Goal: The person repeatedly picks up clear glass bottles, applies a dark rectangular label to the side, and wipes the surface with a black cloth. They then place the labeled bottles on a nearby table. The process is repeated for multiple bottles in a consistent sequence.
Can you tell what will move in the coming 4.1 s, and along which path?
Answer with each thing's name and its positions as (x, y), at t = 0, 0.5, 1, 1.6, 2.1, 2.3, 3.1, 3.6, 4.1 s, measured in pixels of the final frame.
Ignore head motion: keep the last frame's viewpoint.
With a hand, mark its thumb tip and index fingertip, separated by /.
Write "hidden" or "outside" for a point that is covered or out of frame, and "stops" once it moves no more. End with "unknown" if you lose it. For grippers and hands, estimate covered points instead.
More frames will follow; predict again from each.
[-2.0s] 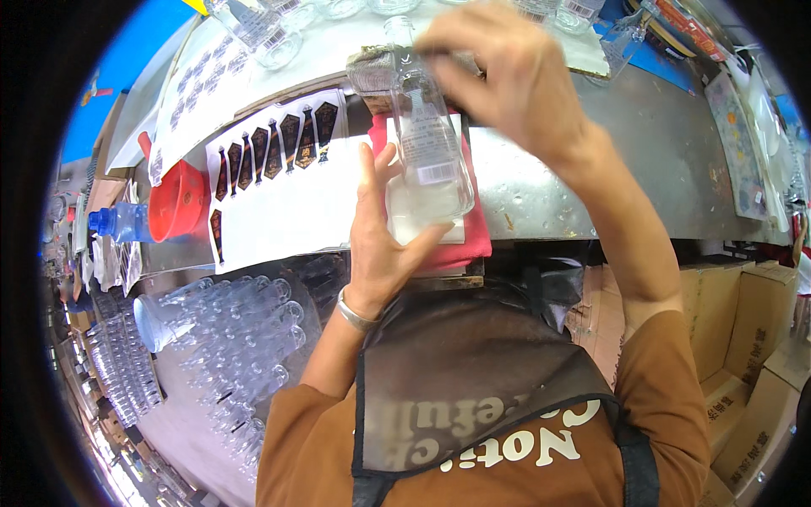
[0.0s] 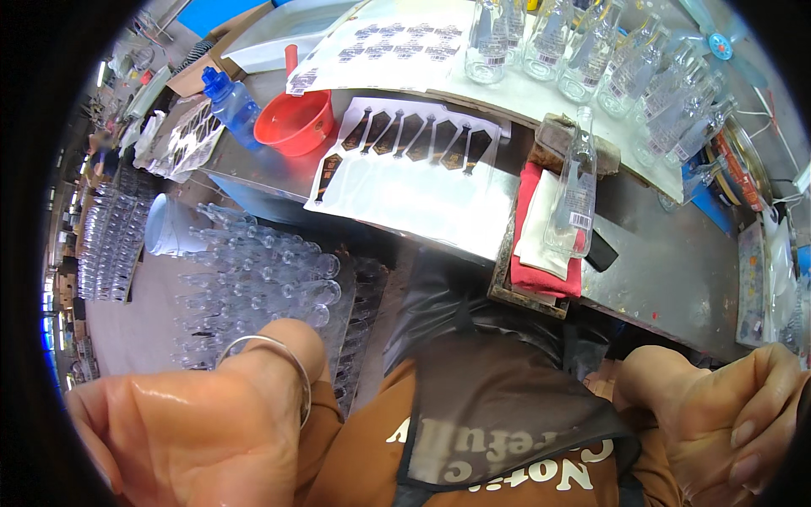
black-framed eyeglasses: hidden hidden hidden (593, 271) (316, 187) (284, 169) (282, 158) (290, 142) hidden

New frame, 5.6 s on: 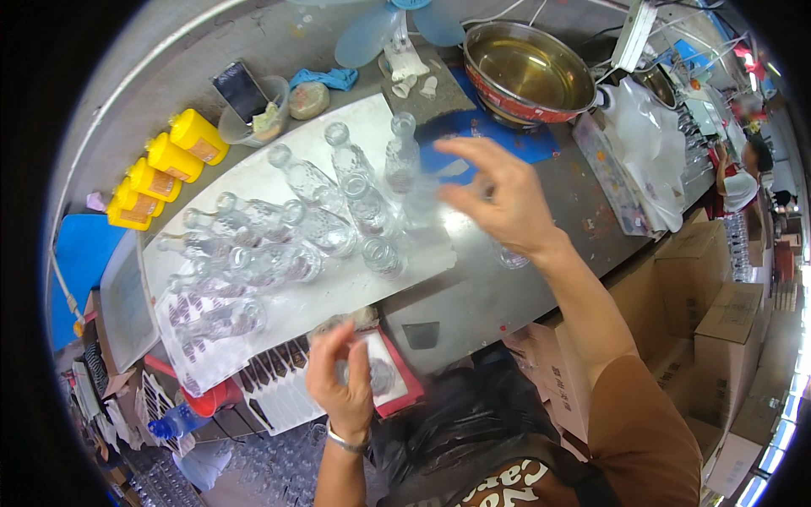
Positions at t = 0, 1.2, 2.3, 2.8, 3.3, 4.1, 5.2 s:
bunch of clear glass bottles: hidden (365, 240) (559, 319) (447, 436) outside outside outside
bunch of clear glass bottles: hidden (484, 245) (629, 349) (590, 334) (503, 450) outside outside
left hand: (362, 345)/(346, 325) (362, 218)/(347, 197) (592, 318)/(592, 303) (475, 462)/(448, 455) outside outside outside
right hand: (443, 187)/(446, 157) (484, 208)/(487, 193) (659, 339)/(662, 323) (623, 342)/(618, 329) (501, 503)/(488, 503) outside outside

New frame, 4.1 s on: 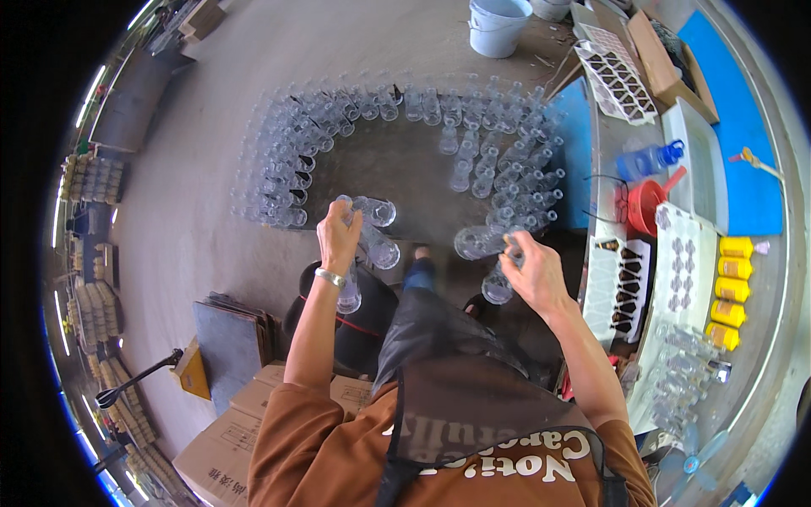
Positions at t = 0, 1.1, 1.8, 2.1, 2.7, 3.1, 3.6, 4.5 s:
bunch of clear glass bottles: (364, 245) (355, 156) (366, 150) stops
bunch of clear glass bottles: (492, 256) (393, 145) stops
left hand: (359, 212)/(346, 203) (365, 131)/(360, 127) (373, 144)/(369, 137) (360, 145)/(351, 134) (348, 140)/(344, 136) (339, 130)/(334, 125) (627, 263)/(640, 249) (710, 350)/(721, 343)
right hand: (505, 258)/(509, 239) (384, 139)/(386, 133) (398, 129)/(400, 123) (391, 132)/(394, 127) (375, 147)/(376, 142) (408, 162)/(415, 149) (659, 396)/(667, 396) (703, 368)/(707, 371)

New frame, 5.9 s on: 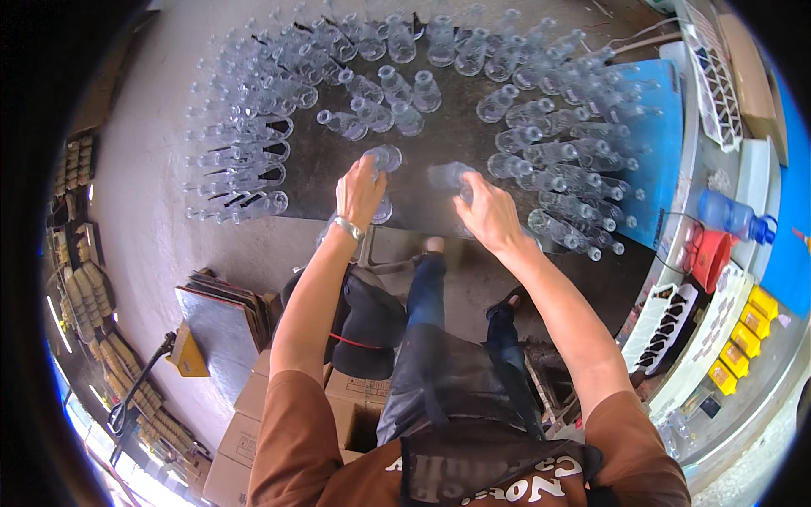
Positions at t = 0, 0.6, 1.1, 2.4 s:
bunch of clear glass bottles: (378, 184) (364, 176) (347, 156) hidden
bunch of clear glass bottles: (464, 190) (430, 168) (435, 130) hidden
left hand: (383, 174)/(375, 163) (355, 169)/(347, 154) (337, 147)/(325, 140) (551, 253)/(559, 234)
right hand: (460, 200)/(469, 178) (418, 168)/(421, 149) (430, 115)/(441, 103) (609, 377)/(623, 373)

